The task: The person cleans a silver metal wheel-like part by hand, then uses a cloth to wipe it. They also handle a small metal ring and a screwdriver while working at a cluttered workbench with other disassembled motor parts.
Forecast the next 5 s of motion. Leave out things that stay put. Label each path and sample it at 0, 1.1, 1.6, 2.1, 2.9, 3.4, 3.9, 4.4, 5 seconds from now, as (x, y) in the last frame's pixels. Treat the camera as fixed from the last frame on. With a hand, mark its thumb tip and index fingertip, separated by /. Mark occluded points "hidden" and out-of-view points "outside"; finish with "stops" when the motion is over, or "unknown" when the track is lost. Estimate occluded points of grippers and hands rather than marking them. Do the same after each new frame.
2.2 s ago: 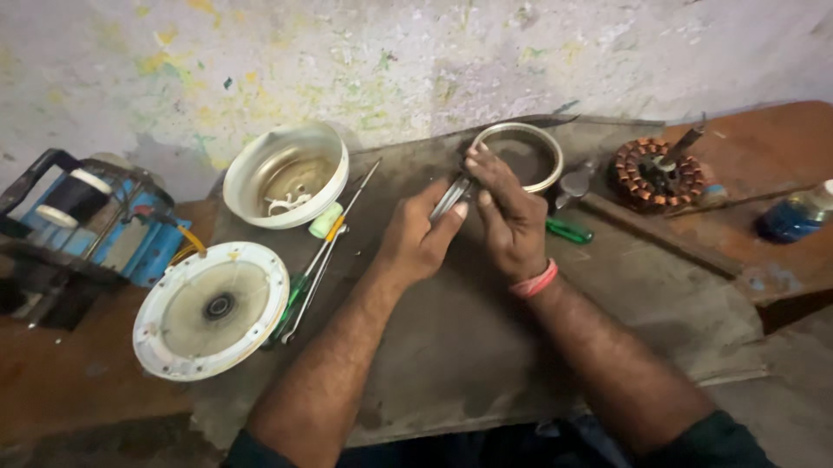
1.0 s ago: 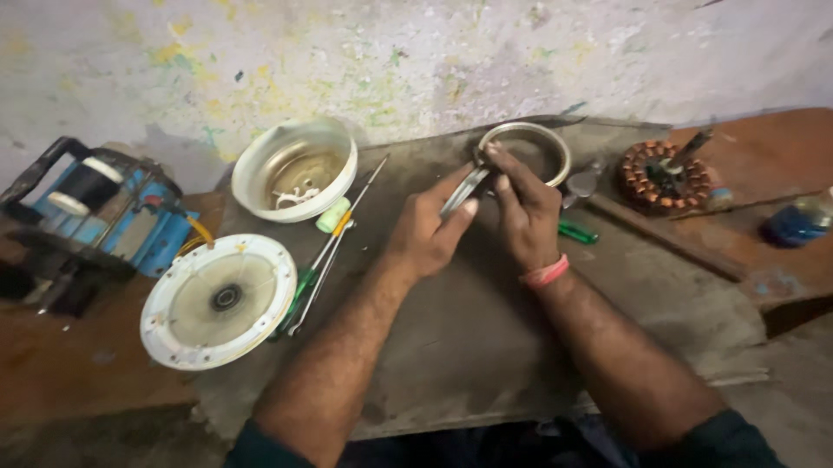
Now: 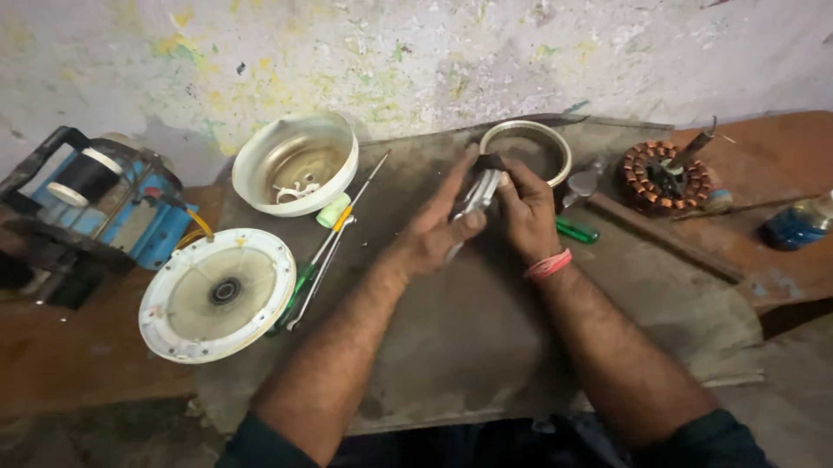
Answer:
silver spoked metal motor cover: (475, 202) (450, 222) (450, 220) (464, 240) (452, 250) stops
dark green scouring cloth: (488, 164) hidden (484, 196) (539, 230) hidden hidden hidden hidden hidden
left hand: (476, 219)/(468, 154) (428, 189)/(420, 192) (426, 192)/(425, 182) (444, 204)/(442, 191) (439, 226)/(444, 207) (436, 223)/(442, 212) (438, 220)/(444, 203) (429, 225)/(441, 202) (435, 223)/(437, 182)
right hand: (501, 174)/(490, 161) (514, 178)/(511, 157) (482, 205)/(497, 181) (538, 183)/(538, 182) (466, 228)/(482, 222) (457, 223)/(471, 216) (457, 228)/(469, 218) (453, 223)/(467, 217) (459, 203)/(468, 196)

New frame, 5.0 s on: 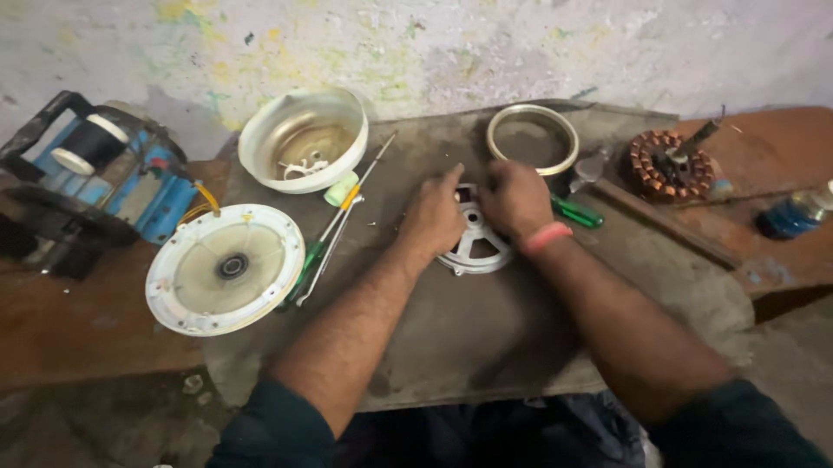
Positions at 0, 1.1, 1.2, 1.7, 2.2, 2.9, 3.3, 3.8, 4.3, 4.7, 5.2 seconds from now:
dark green scouring cloth: hidden hidden hidden hidden hidden (435, 220) (450, 229) (442, 226) (458, 216) (463, 216) (463, 232)
left hand: (454, 201)/(459, 159) (455, 198)/(456, 165) (454, 201)/(457, 164) (449, 197)/(452, 163) (461, 167)/(452, 132) (446, 193)/(441, 169) (456, 212)/(431, 157) (460, 211)/(438, 143) (470, 198)/(454, 134) (468, 197)/(459, 137) (459, 199)/(442, 146)
right hand: (480, 181)/(489, 175) (475, 190)/(488, 180) (479, 188)/(493, 182) (471, 186)/(482, 180) (505, 146)/(513, 141) (490, 171)/(498, 170) (482, 189)/(497, 184) stops

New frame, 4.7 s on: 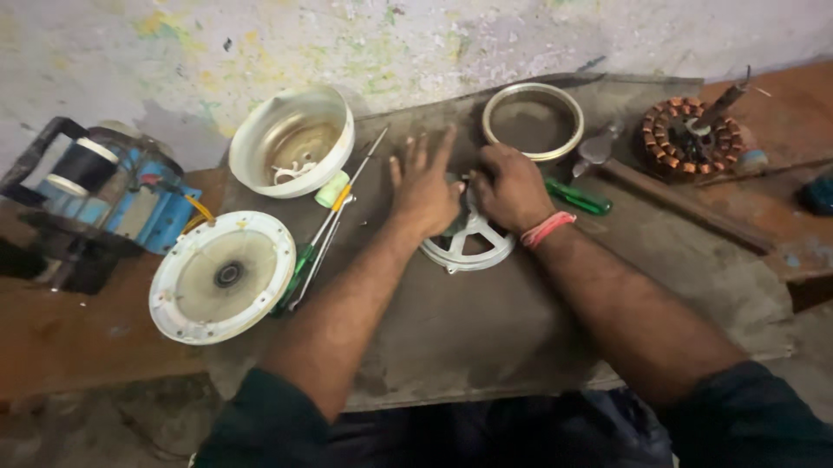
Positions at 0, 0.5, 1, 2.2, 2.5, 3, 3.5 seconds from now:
left hand: (459, 188)/(445, 127) (449, 191)/(427, 138) (433, 186)/(412, 138) (443, 185)/(424, 141) (449, 189)/(429, 149) (451, 189)/(432, 158) (452, 191)/(433, 159)

